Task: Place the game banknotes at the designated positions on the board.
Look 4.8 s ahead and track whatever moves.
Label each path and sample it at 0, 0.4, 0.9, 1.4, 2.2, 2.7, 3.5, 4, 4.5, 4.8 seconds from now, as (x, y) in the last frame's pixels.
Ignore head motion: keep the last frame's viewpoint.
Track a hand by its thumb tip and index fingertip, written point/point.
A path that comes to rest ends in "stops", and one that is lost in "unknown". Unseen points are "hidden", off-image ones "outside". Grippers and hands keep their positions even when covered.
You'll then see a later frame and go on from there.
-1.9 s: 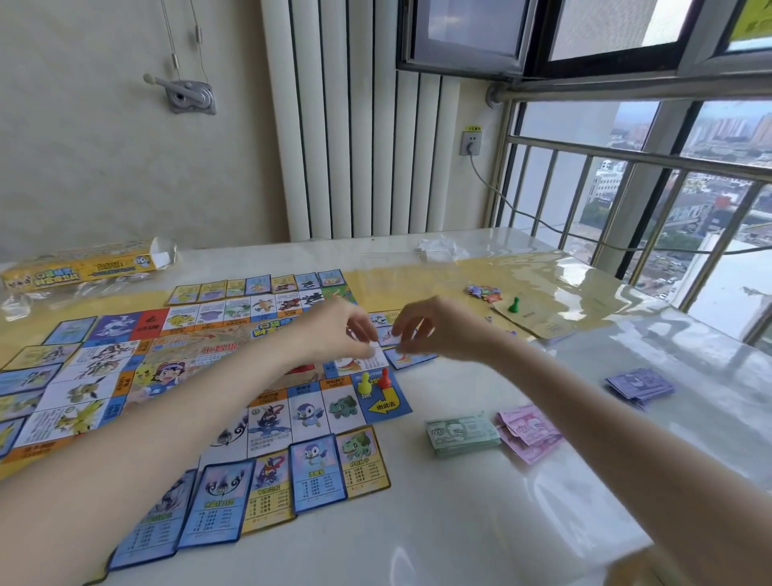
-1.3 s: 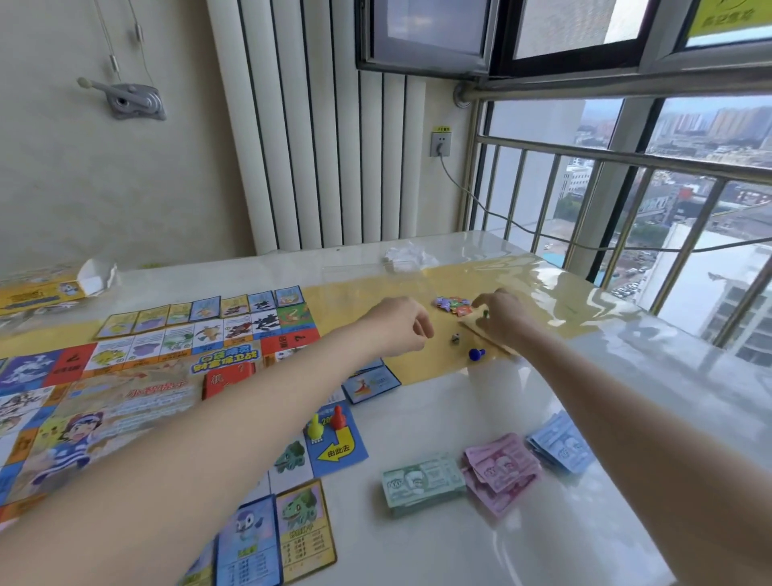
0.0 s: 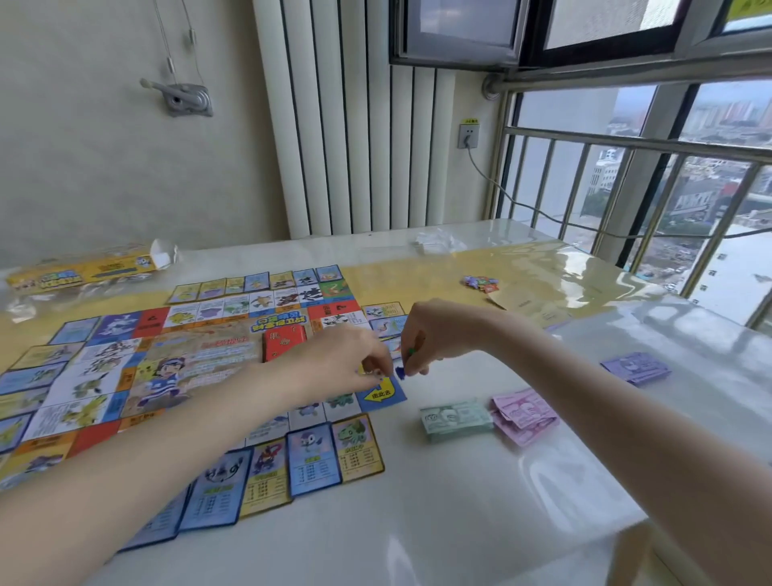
green pawn: (410, 353) (399, 356) (392, 336) (381, 345) (391, 387) stops
blue pawn: (401, 372) (392, 371) (383, 351) (377, 361) (369, 388) stops
stack of green banknotes: (456, 419) (456, 419) (456, 419) (456, 419) (456, 419) (456, 419) (465, 422) (460, 421) (416, 286) (407, 282)
left hand: (382, 375)/(393, 371) (381, 349)/(388, 341) (382, 350)/(388, 332) (374, 364)/(385, 349) (368, 395)/(374, 382) (377, 367)/(376, 361) (459, 436)/(435, 409) (460, 430)/(450, 397) (425, 283)/(442, 279) (425, 282)/(425, 282)
right hand: (405, 370)/(410, 371) (394, 374)/(400, 373) (388, 353)/(390, 351) (383, 363)/(375, 353) (394, 398)/(388, 384) (406, 370)/(404, 368) (460, 429)/(447, 405) (457, 424)/(445, 400) (419, 294)/(419, 298) (418, 269)/(430, 283)

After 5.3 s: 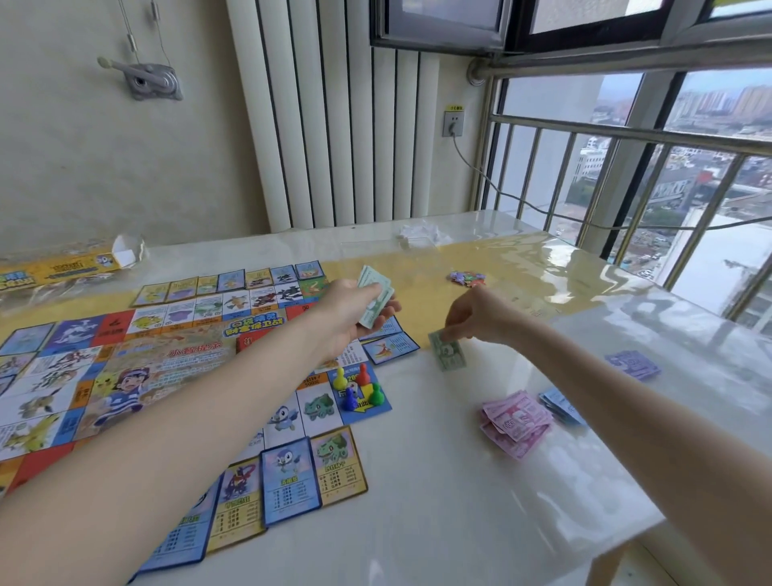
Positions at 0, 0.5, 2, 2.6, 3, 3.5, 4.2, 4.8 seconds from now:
stack of green banknotes: (373, 296) (333, 294) (20, 265) outside outside outside (296, 319) (513, 332)
left hand: (378, 289)/(392, 298) (342, 292)/(348, 286) (29, 275)/(27, 262) outside outside (13, 430)/(13, 469) (317, 327)/(320, 323) (497, 326)/(498, 325)
right hand: (441, 338)/(447, 334) (354, 273)/(361, 278) (58, 265)/(67, 268) outside outside outside (318, 317)/(296, 293) (528, 322)/(515, 315)

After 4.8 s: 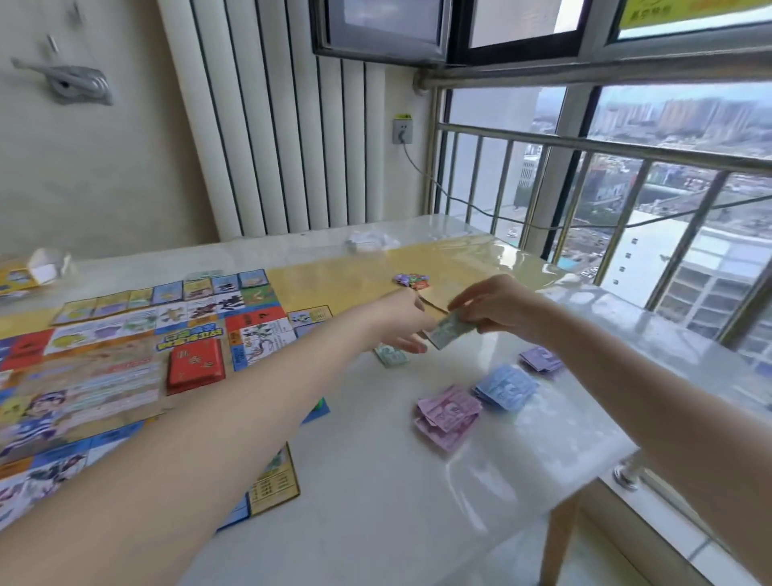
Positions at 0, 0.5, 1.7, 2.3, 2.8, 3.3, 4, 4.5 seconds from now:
stack of green banknotes: (450, 329) (480, 334) hidden hidden (479, 339) stops
stack of pink banknotes: (448, 416) (448, 416) (450, 419) (408, 355) (300, 281) (290, 278) (268, 288) (133, 246)
pink banknote: hidden hidden hidden hidden hidden (374, 297) (367, 326) (367, 326)
left hand: (432, 324)/(433, 323) (454, 355)/(442, 356) (455, 430)/(443, 415) (418, 370)/(411, 367) (317, 271)/(343, 278) (298, 278)/(309, 275) (286, 290)/(285, 288) (151, 237)/(154, 245)
right hand: (462, 318)/(452, 312) (503, 308)/(491, 311) (452, 431)/(430, 395) (410, 370)/(406, 342) (321, 276)/(307, 258) (376, 289)/(371, 281) (319, 273)/(323, 278) (201, 263)/(207, 252)

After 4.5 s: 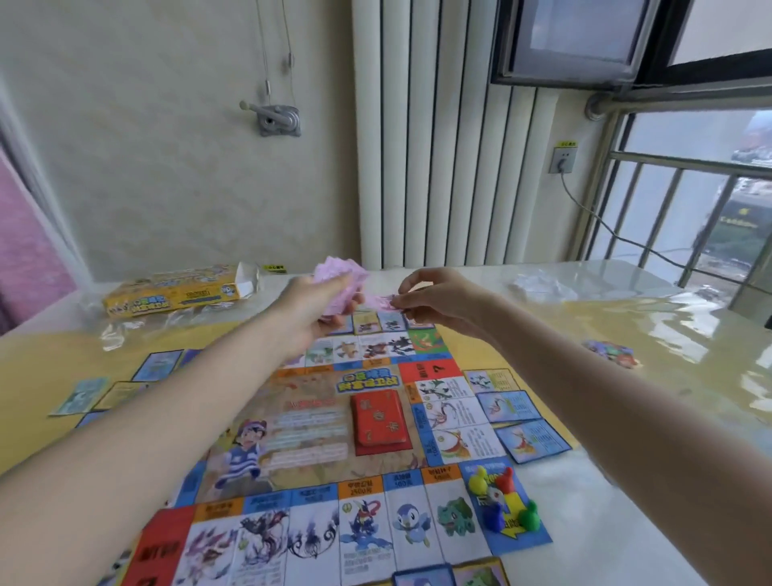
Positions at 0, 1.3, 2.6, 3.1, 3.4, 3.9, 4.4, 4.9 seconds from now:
stack of pink banknotes: (339, 284) (55, 308) (212, 479) (263, 515) (343, 471) (553, 401) (656, 430) (664, 419)
pink banknote: (379, 302) (330, 306) stops
pink banknote: hidden (51, 339) outside outside outside hidden hidden hidden
left hand: (355, 277)/(358, 286) (63, 297)/(61, 309) (232, 484)/(236, 494) (258, 528)/(298, 531) (348, 487)/(378, 487) (573, 415)/(596, 420) (681, 448)/(723, 451) (698, 434)/(704, 440)
right hand: (394, 307)/(404, 297) (117, 335)/(125, 330) outside outside (397, 463)/(412, 455) (572, 425)/(579, 355) (698, 416)/(641, 375) (700, 403)/(664, 369)

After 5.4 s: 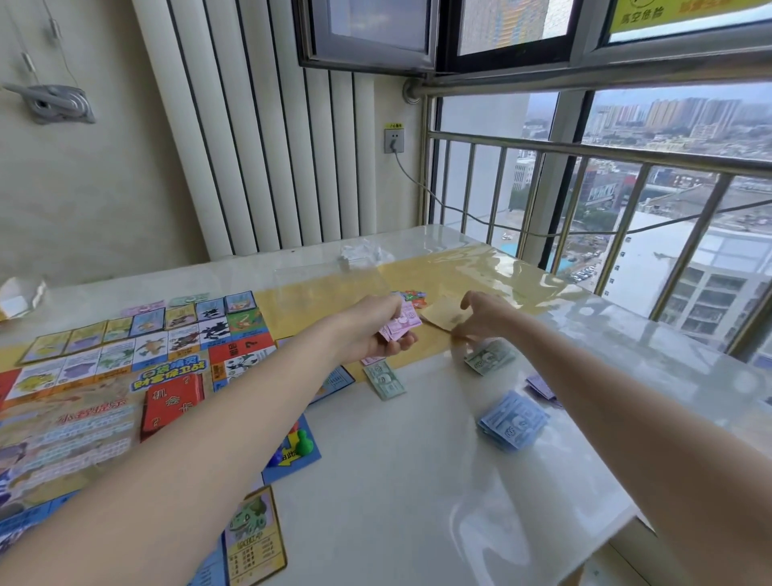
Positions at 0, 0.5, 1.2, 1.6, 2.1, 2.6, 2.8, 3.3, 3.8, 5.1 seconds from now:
stack of pink banknotes: (401, 320) (426, 309) (458, 326) stops
stack of blue banknotes: (513, 420) (513, 420) (513, 420) (513, 420) (522, 420) (512, 413) (500, 412) (470, 379) (496, 382) (286, 287)
tan paper sheet: (446, 314) hidden hidden (479, 304) stops
left hand: (393, 320)/(410, 323) (427, 312)/(435, 309) (464, 342)/(441, 327) (453, 328)/(436, 317) (524, 427)/(489, 394) (518, 441)/(495, 406) (497, 423)/(487, 419) (463, 380)/(456, 377) (480, 432)/(476, 408) (276, 280)/(278, 280)
right hand: (453, 329)/(464, 308) (446, 298)/(424, 287) (477, 313)/(459, 313) (477, 308)/(467, 306) (514, 406)/(483, 384) (520, 438)/(496, 399) (509, 433)/(487, 396) (463, 373)/(456, 360) (495, 375)/(488, 372) (327, 290)/(328, 285)

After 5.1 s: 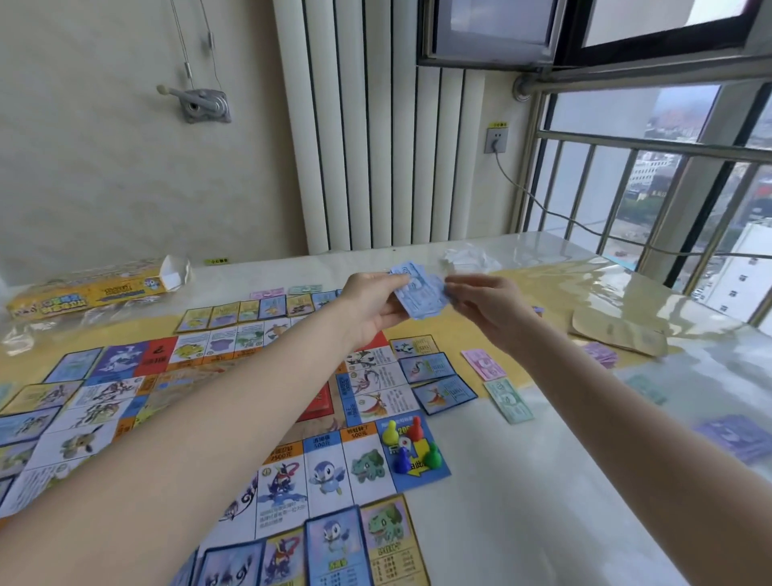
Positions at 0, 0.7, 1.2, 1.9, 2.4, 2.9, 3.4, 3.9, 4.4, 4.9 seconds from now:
stack of blue banknotes: (419, 291) (391, 312) (273, 306) (163, 307) (134, 307) outside outside (161, 455) (259, 499) (299, 454)
blue banknote: hidden hidden (290, 299) (229, 301) (224, 302) (217, 303) stops
blue banknote: hidden hidden hidden hidden (133, 308) outside outside stops
blue banknote: hidden hidden hidden hidden hidden hidden hidden (176, 509) outside outside
left hand: (405, 283)/(408, 283) (400, 304)/(402, 302) (280, 293)/(278, 300) (152, 305)/(167, 297) (138, 310)/(138, 296) outside outside (145, 514)/(173, 479) (270, 523)/(280, 533) (307, 479)/(328, 478)
right hand: (450, 297)/(449, 291) (435, 294)/(434, 301) (288, 302)/(293, 295) (246, 291)/(248, 290) (144, 291)/(151, 299) outside outside (162, 507)/(176, 487) outside (337, 474)/(325, 415)

